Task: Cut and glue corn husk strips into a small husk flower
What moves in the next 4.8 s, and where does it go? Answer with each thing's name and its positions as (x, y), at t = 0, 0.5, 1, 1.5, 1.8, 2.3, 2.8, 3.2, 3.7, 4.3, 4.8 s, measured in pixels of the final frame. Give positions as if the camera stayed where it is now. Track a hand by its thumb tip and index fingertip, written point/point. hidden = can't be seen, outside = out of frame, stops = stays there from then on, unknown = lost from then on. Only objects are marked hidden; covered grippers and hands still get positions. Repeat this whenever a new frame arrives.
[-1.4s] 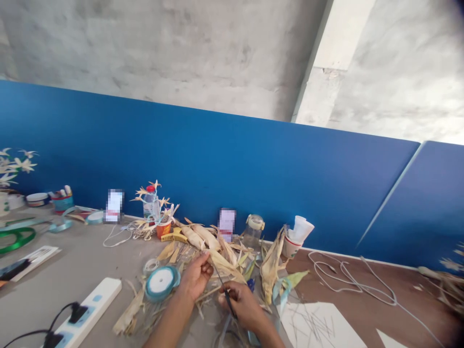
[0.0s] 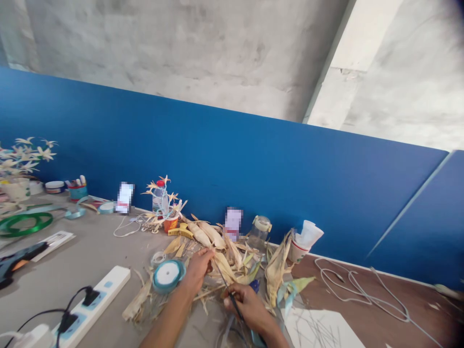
black-handled scissors: (229, 293) (232, 291) (231, 288) (233, 286) (232, 287) (230, 287) (231, 289) (232, 290) (238, 285) (233, 288) (233, 286)
right hand: (224, 303)/(223, 302) (224, 298)/(226, 300) (223, 295)/(223, 298) (224, 288)/(224, 291) (223, 292)/(223, 293) (222, 295)/(223, 294) (221, 296)/(224, 298) (223, 297)/(226, 300) (231, 289)/(230, 292) (223, 292)/(223, 291) (223, 291)/(223, 291)

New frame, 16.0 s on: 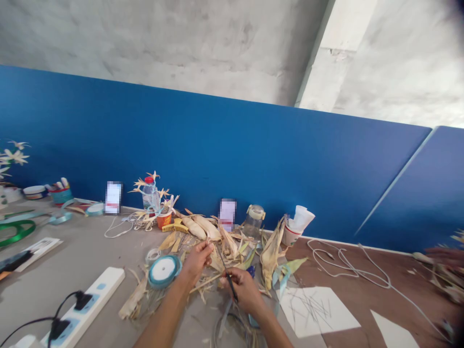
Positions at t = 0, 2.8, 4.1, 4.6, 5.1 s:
black-handled scissors: (227, 274) (222, 269) (220, 271) (224, 263) (228, 254)
small corn husk strip: (212, 244) (223, 250) (210, 242) (203, 239) (208, 240)
left hand: (216, 244)/(211, 250) (223, 249)/(218, 254) (217, 243)/(211, 247) (210, 239)/(204, 241) (213, 241)/(208, 243)
right hand: (219, 279)/(220, 282) (233, 246)/(233, 256) (219, 279)/(227, 261) unknown

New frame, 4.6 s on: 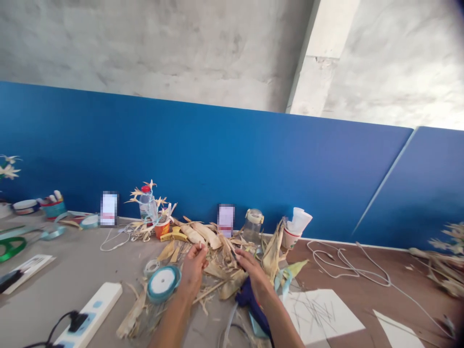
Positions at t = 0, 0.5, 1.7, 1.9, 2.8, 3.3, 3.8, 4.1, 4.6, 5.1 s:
black-handled scissors: (225, 271) (229, 261) (220, 271) (220, 271) (220, 272) (221, 272) (223, 266) (224, 270) (221, 272) (220, 279)
small corn husk strip: (203, 247) (208, 248) (214, 251) (214, 251) (214, 252) (215, 252) (211, 250) (213, 251) stops
left hand: (209, 246)/(204, 250) (213, 248)/(209, 251) (217, 253)/(213, 254) (218, 254)/(214, 254) (218, 254)/(213, 257) (219, 253)/(213, 255) (216, 252)/(212, 254) (217, 253)/(213, 256) (218, 253)/(214, 256) (219, 253)/(217, 255)

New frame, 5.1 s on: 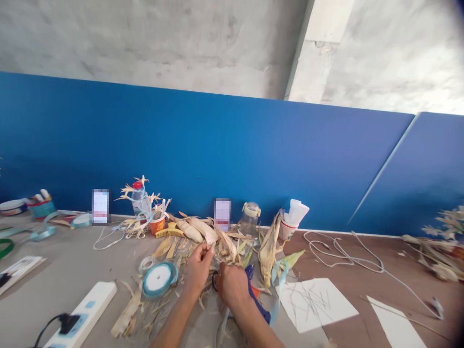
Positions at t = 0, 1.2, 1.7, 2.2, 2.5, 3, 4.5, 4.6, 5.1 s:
black-handled scissors: (216, 274) (216, 278) (221, 281) stops
small corn husk strip: (210, 246) (207, 245) (219, 248) (223, 247) (222, 248) (220, 248) (223, 260) stops
left hand: (215, 248)/(213, 250) (212, 247)/(210, 251) (219, 251)/(219, 252) (214, 247)/(220, 251) (216, 247)/(219, 253) (218, 248)/(220, 256) (222, 265)/(219, 266) stops
right hand: (222, 274)/(222, 273) (218, 286)/(220, 281) (223, 253)/(220, 247) (231, 247)/(231, 250) (228, 250)/(229, 252) (224, 253)/(224, 251) (225, 258)/(223, 252) (225, 258)/(224, 248) (226, 258)/(225, 245)

